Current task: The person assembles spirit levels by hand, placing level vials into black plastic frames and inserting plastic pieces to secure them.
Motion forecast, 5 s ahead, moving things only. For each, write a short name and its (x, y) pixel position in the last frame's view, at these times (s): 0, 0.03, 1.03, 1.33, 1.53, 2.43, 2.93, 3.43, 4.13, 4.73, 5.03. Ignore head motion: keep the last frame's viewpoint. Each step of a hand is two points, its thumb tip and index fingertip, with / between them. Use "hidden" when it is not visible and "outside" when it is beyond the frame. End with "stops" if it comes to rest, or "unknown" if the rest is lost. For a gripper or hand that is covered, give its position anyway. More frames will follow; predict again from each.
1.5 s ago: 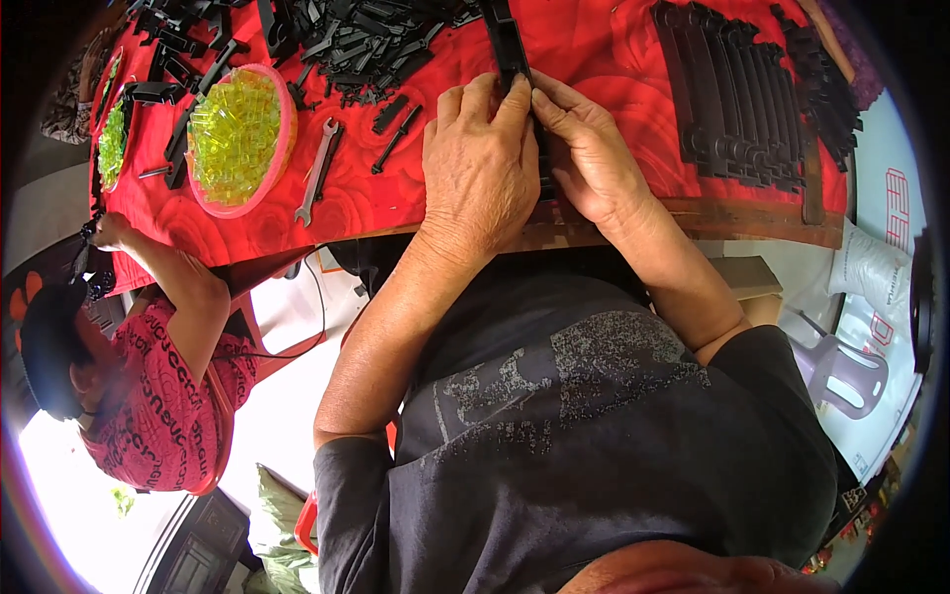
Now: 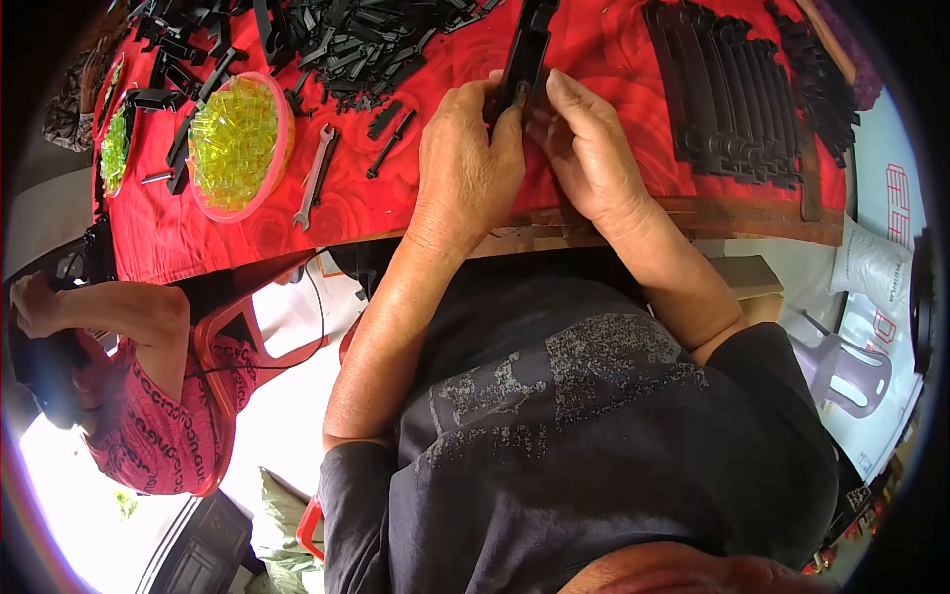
black plastic spirit level frame: (518, 92) (518, 93) (537, 112) (542, 104) (538, 100) (537, 99) (540, 105) (541, 110) (536, 106) stops
left hand: (514, 111)/(498, 97) (516, 114)/(499, 99) (537, 124)/(534, 140) (541, 112)/(540, 129) (540, 103)/(535, 119) (540, 102)/(534, 108) (543, 116)/(530, 113) (544, 122)/(529, 122) (541, 117)/(529, 109) (530, 113)/(520, 110) (530, 117)/(521, 115)

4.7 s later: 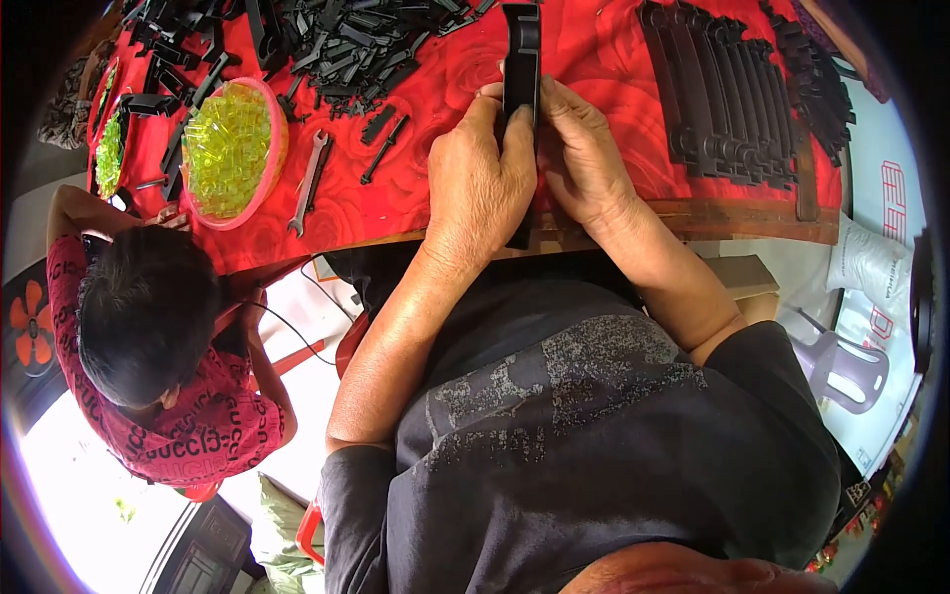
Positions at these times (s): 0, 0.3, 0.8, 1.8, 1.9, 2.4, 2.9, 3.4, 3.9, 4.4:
black plastic spirit level frame: (521, 107) (522, 110) (527, 116) (531, 108) (530, 108) (523, 110) (522, 109) (525, 105) (515, 113) (506, 136)
small flat black plastic piece: (378, 125) (378, 125) (378, 125) (378, 125) (378, 125) (385, 125) (440, 142) (440, 147) (452, 132) (459, 116)
left hand: (522, 116)/(512, 113) (522, 121)/(513, 119) (525, 137)/(511, 138) (368, 136)/(364, 127) (363, 135)/(357, 128) (367, 137)/(356, 135) (428, 161)/(423, 162) (429, 161)/(420, 154) (430, 137)/(430, 130) (431, 113)/(434, 106)
right hand: (546, 81)/(508, 80) (542, 84)/(506, 81) (551, 70)/(504, 74) (558, 71)/(517, 72) (557, 71)/(515, 74) (546, 77)/(500, 74) (549, 77)/(502, 74) (553, 74)/(505, 73) (537, 77)/(490, 87) (523, 91)/(478, 119)

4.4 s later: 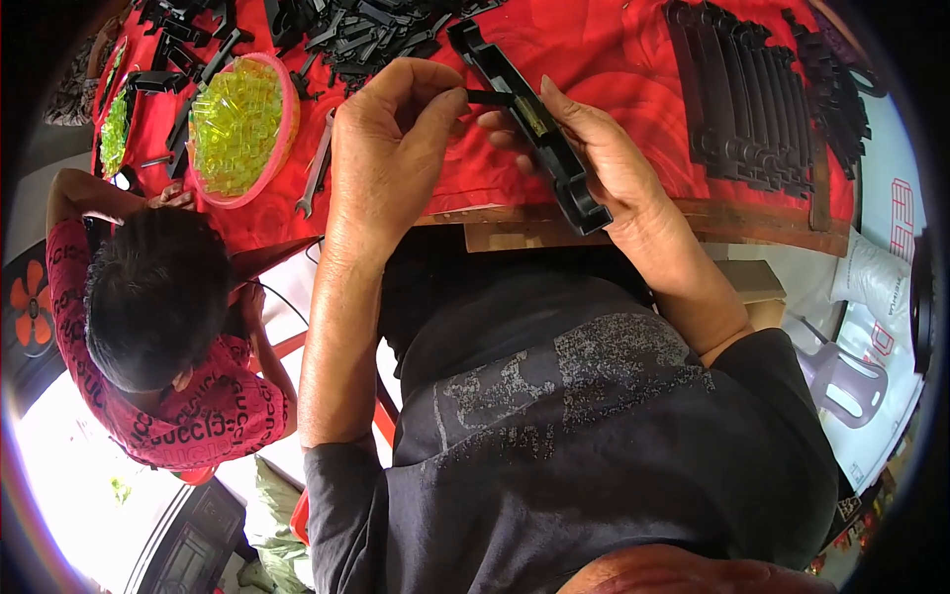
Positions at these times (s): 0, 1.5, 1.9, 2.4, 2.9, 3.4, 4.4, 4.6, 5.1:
black plastic spirit level frame: (530, 123) (550, 144) (546, 144) (550, 150) (548, 148) (550, 153) (549, 153) stops
left hand: (454, 95)/(457, 88) (493, 122)/(488, 114) (493, 123)/(492, 114) (510, 117)/(510, 110) (511, 117)/(507, 112) (512, 118)/(507, 111) (509, 120)/(503, 119) (512, 120)/(507, 117) (506, 125)/(508, 121)
right hand: (551, 79)/(502, 104) (599, 141)/(561, 147) (597, 142)/(559, 150) (592, 142)/(557, 154) (589, 145)/(557, 156) (587, 148)/(553, 156) (591, 150)/(558, 164) (592, 145)/(557, 161) (581, 166)/(549, 163)

